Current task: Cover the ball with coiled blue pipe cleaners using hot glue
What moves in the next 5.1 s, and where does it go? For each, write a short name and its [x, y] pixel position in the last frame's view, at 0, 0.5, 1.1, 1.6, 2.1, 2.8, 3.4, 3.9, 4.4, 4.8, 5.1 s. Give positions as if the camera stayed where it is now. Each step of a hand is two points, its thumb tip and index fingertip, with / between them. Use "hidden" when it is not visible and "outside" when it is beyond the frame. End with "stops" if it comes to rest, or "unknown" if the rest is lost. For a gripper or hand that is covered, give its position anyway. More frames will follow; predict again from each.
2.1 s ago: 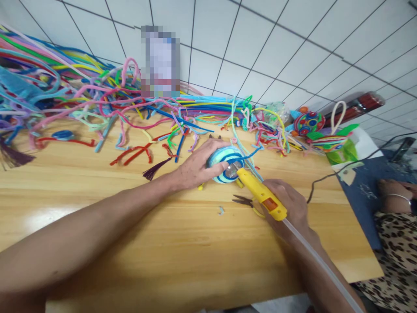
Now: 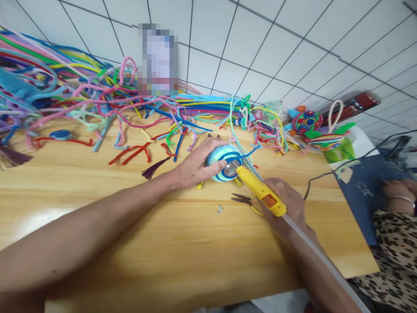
yellow hot glue gun: [261, 191] [260, 192] [268, 189] [326, 169] [322, 171] stops
right hand: [258, 191]/[256, 187] [256, 192]/[255, 188] [259, 191]/[259, 187] [314, 172]/[316, 177] [308, 179]/[319, 187] [244, 166]/[235, 157] [242, 167]/[234, 163] [244, 167]/[235, 163] [243, 168]/[233, 160] [242, 169]/[233, 161] [237, 172]/[234, 162]

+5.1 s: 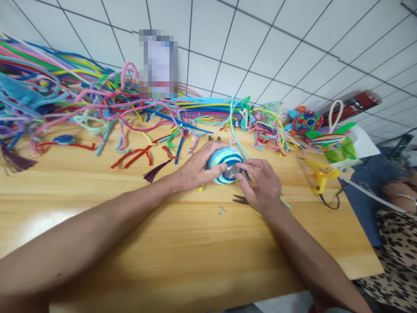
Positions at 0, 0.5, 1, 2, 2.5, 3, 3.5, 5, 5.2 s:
right hand: [238, 174]/[234, 165] [223, 180]/[235, 164] [228, 180]/[235, 164] stops

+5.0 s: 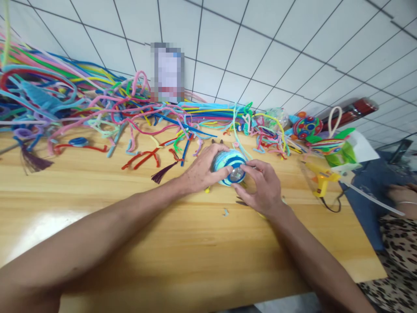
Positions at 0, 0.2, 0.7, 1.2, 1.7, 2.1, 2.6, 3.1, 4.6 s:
dark blue pipe cleaner: [244, 163] [244, 163] [247, 170] [246, 171] [247, 174] [247, 175] [247, 174] [247, 174] [244, 171]
right hand: [234, 182]/[240, 166] [235, 182]/[240, 166] [237, 183]/[242, 168] [237, 184]/[242, 171] [238, 183]/[243, 171] [237, 184]/[243, 171] [235, 186]/[242, 171] [235, 185]/[242, 170] [245, 173]/[246, 174]

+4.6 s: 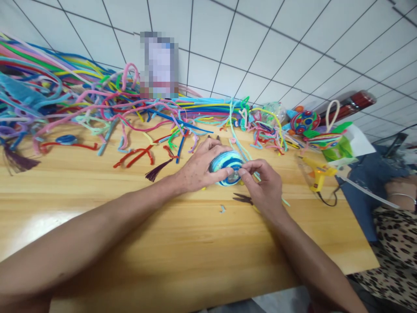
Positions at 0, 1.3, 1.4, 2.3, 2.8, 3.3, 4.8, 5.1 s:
right hand: [241, 170]/[242, 170] [242, 173]/[238, 170] [241, 172]/[239, 171] [242, 169]/[240, 168] [244, 173]/[237, 167] [245, 173]/[238, 168] [232, 185]/[236, 167] [230, 183]/[236, 166]

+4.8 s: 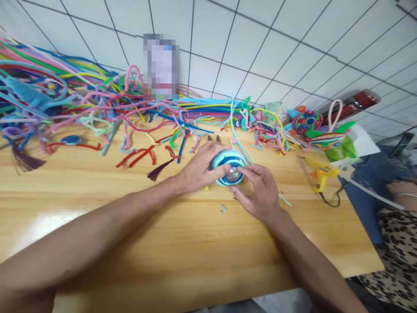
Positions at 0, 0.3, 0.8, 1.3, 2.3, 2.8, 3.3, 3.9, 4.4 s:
yellow hot glue gun: [323, 172] [323, 172] [323, 172] [323, 172] [324, 174] [318, 162] [275, 197] [264, 198] [263, 198]
dark blue pipe cleaner: [237, 163] [238, 162] [238, 162] [238, 162] [248, 165] stops
right hand: [233, 185]/[237, 166] [231, 183]/[237, 166] [235, 182]/[238, 165] [234, 183]/[235, 166] [321, 186]/[332, 187] [308, 166]/[309, 170] [267, 198]/[263, 190] [260, 197]/[251, 189] [259, 197]/[250, 190]

